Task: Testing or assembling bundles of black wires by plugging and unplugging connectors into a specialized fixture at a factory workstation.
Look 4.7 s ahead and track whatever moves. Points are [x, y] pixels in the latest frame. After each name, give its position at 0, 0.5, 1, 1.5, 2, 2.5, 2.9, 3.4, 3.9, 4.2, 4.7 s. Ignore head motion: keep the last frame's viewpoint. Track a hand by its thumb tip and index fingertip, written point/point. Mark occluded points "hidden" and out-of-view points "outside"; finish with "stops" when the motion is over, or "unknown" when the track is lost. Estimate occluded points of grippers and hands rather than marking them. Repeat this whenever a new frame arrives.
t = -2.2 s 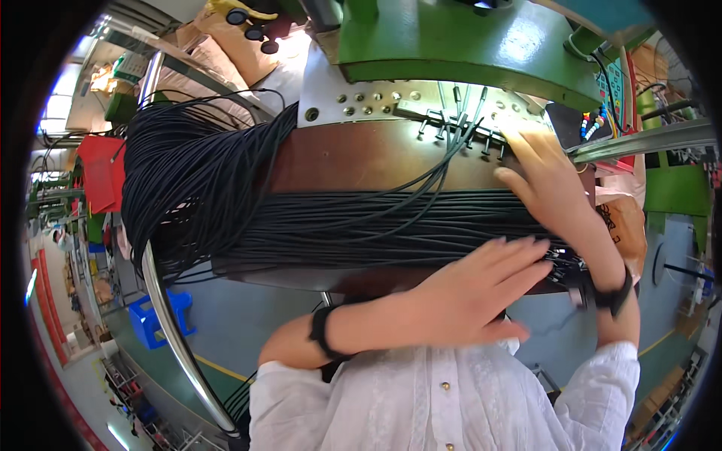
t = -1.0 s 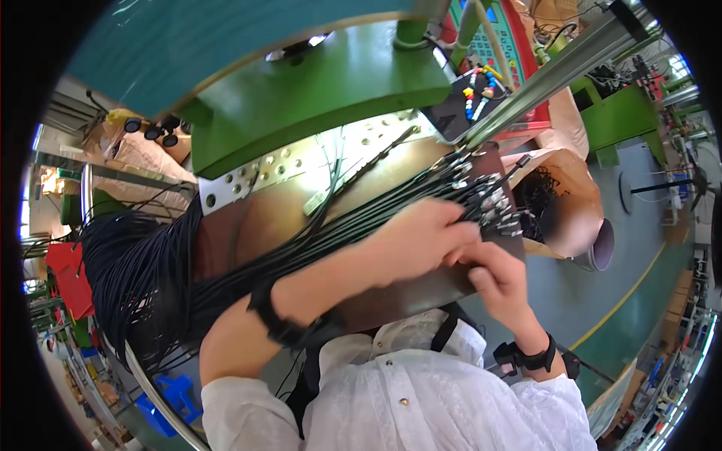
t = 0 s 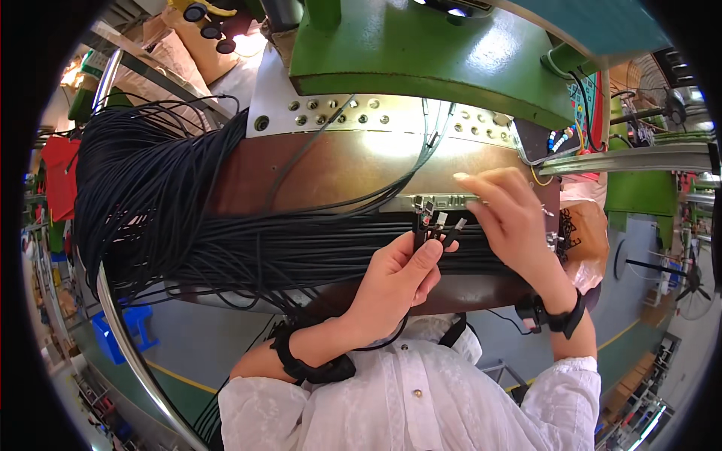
bunch of four black cables: [426, 237] [422, 234] [322, 218] [398, 229] [422, 223] [296, 243] [428, 247] [439, 262] [439, 237] [453, 242] [460, 251]
left hand: [434, 242]/[452, 254] [430, 241]/[445, 251] [318, 223]/[357, 218] [395, 234]/[420, 249] [416, 235]/[438, 255] [374, 265]/[387, 268] [436, 266]/[444, 287] [451, 279]/[452, 276] [437, 235]/[459, 224] [465, 248]/[479, 259] [469, 269]/[487, 300]
right hand: [470, 214]/[470, 191] [456, 239]/[456, 224] [444, 201]/[447, 194] [439, 209]/[441, 202] [463, 215]/[460, 207] [472, 207]/[474, 204] [450, 212]/[457, 204] [514, 218]/[512, 213] [487, 209]/[489, 206] [484, 208]/[488, 206] [488, 213]/[492, 207]

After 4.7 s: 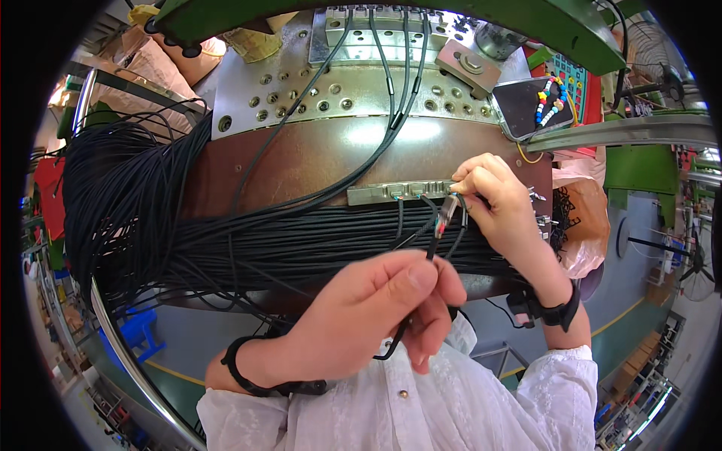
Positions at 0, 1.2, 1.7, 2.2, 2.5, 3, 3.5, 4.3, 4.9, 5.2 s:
slotted metal fixture bar: [417, 191] [414, 194] [411, 191] [428, 189] [428, 189] [428, 189] [381, 130] hidden hidden hidden
slotted metal fixture bar: [381, 19] [381, 19] [381, 19] [385, 53] [387, 71] [390, 103] [391, 120] stops
bunch of four black cables: [386, 138] [386, 138] [386, 138] [403, 106] [383, 117] [74, 247] hidden hidden hidden hidden
bunch of four black cables: [431, 242] [436, 221] [433, 224] [441, 234] [441, 234] [441, 234] [416, 214] [360, 97] [364, 107] [364, 107]
left hand: [426, 268]/[456, 300] [478, 278]/[450, 225] [439, 251]/[440, 240] [394, 52]/[419, 72] [388, 66]/[411, 97] [39, 223]/[49, 204] [431, 235]/[435, 260] [342, 36]/[349, 21] [272, 131]/[285, 81] [282, 309]/[277, 296]
right hand: [466, 196]/[469, 189] [475, 198]/[476, 191] [461, 199]/[459, 186] [463, 30]/[459, 31] [455, 37]/[459, 52] [428, 113]/[427, 92] [428, 143]/[418, 120] [408, 47]/[407, 26] [512, 111]/[514, 77] [524, 271]/[533, 254]

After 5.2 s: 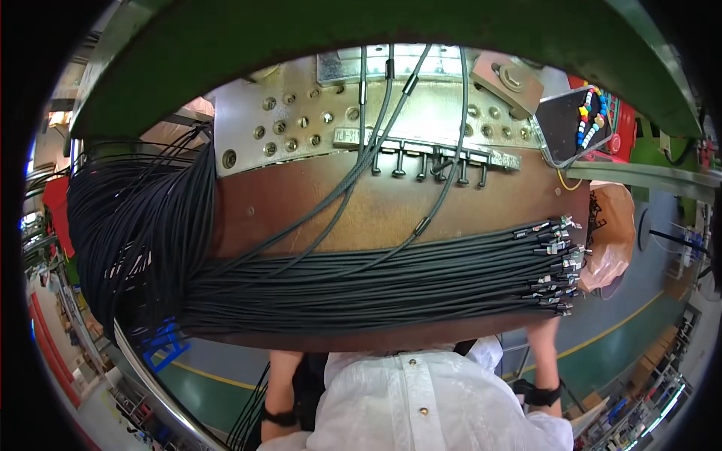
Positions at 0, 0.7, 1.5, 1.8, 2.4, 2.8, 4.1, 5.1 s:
slotted metal fixture bar: [426, 148] [426, 148] [447, 179] [472, 186] [472, 186] [472, 186] [437, 243] [450, 243]
bunch of four black cables: [389, 118] [389, 118] [349, 160] [358, 165] stops
bunch of four black cables: hidden hidden hidden hidden [541, 269] [461, 287] [428, 294] [414, 293]
black plastic molding runner: [429, 165] [429, 165] [465, 190] [592, 225] hidden hidden hidden hidden
left hand: [311, 329]/[305, 315] [309, 315]/[300, 297] [288, 279]/[274, 238] [264, 284]/[259, 263] [549, 277]/[534, 290] [461, 304]/[468, 302] [427, 304]/[447, 316] [416, 311]/[433, 338]
right hand: [552, 285]/[560, 267] [517, 288]/[526, 273] [510, 179]/[512, 152] [608, 228]/[612, 219] [516, 301]/[520, 280] [491, 267]/[465, 268] [467, 236]/[465, 234] [454, 243]/[446, 240]

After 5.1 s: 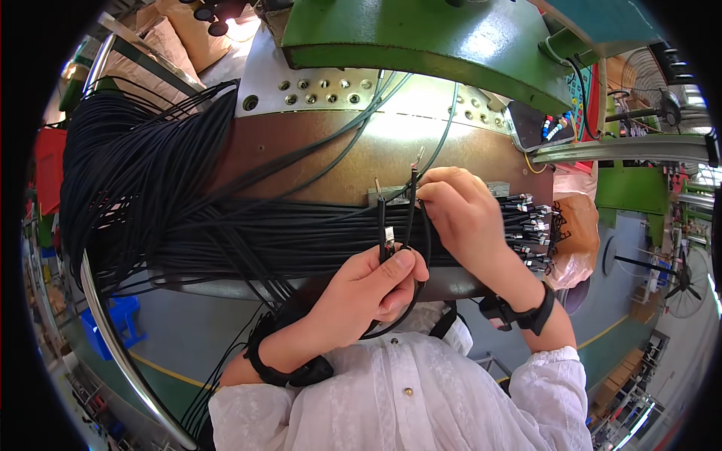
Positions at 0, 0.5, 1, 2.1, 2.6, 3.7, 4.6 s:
slotted metal fixture bar: hidden hidden hidden [428, 32] [428, 32] [428, 32] [393, 70]
bunch of four black cables: [363, 120] [363, 120] [363, 120] [363, 120] [363, 120] [363, 120] [379, 154]
bunch of four black cables: [400, 237] [401, 224] [415, 224] [456, 227] [481, 230] [464, 217] [437, 232]
left hand: [403, 248]/[418, 280] [376, 222]/[411, 239] [404, 225]/[424, 255] [444, 265]/[464, 274] [470, 261]/[479, 291] [357, 75]/[357, 80] [356, 154]/[356, 196]
right hand: [436, 199]/[431, 191] [442, 207]/[447, 194] [449, 211]/[451, 199] [470, 203]/[472, 194] [490, 219]/[490, 204] [488, 205]/[488, 201] [436, 90]/[430, 76]

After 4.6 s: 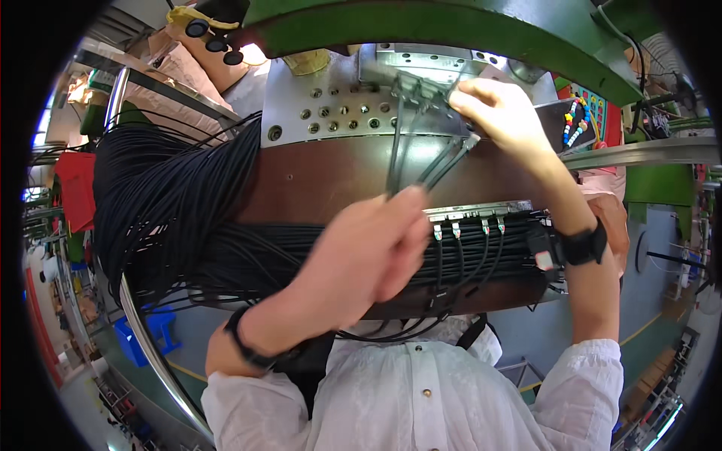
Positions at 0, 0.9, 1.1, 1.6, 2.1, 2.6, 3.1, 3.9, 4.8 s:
slotted metal fixture bar: [420, 88] [456, 131] [456, 131] [456, 131] [456, 131] [456, 131] [456, 131] [454, 135] [467, 139]
bunch of four black cables: [468, 257] [412, 105] [422, 97] [430, 113] [423, 119] [423, 119] [423, 119] [388, 145] [418, 151]
black plastic molding runner: [426, 107] [457, 146] [457, 146] [457, 146] [457, 146] [457, 146] [457, 146] [493, 194] hidden
left hand: [389, 183]/[391, 223] [439, 56]/[461, 85] [425, 53]/[447, 70] [413, 60]/[423, 46] [370, 99]/[363, 52] [315, 305]/[309, 291] [315, 296]/[312, 284] [274, 248]/[272, 208] [551, 240]/[541, 256]
right hand: [464, 106]/[457, 91] [453, 51]/[450, 40] [477, 54]/[468, 40] [465, 71]/[463, 47] [506, 98]/[512, 71] [515, 293]/[526, 277] [520, 287]/[524, 273] [531, 179]/[516, 158] [544, 270]/[542, 257]

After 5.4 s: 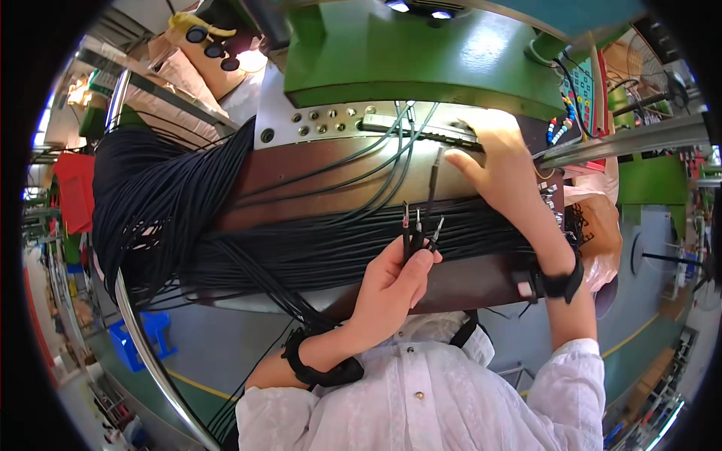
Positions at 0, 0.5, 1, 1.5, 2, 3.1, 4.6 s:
slotted metal fixture bar: [429, 131] [438, 198] [435, 202] [449, 202] [441, 199] [436, 202] [433, 205]
bunch of four black cables: [393, 156] [393, 156] [393, 156] [393, 156] [393, 156] [393, 156] [419, 111]
bunch of four black cables: [420, 239] [424, 240] [398, 237] [411, 237] [392, 233] [451, 237] [462, 247]
left hand: [430, 257]/[442, 259] [423, 258]/[437, 275] [394, 251]/[419, 261] [413, 246]/[429, 253] [371, 233]/[395, 260] [450, 260]/[438, 292] [422, 64]/[443, 88]
right hand: [465, 152]/[465, 138] [446, 224]/[439, 211] [428, 212]/[421, 203] [445, 218]/[434, 198] [446, 206]/[446, 198] [478, 205]/[477, 199] [485, 213]/[488, 203]

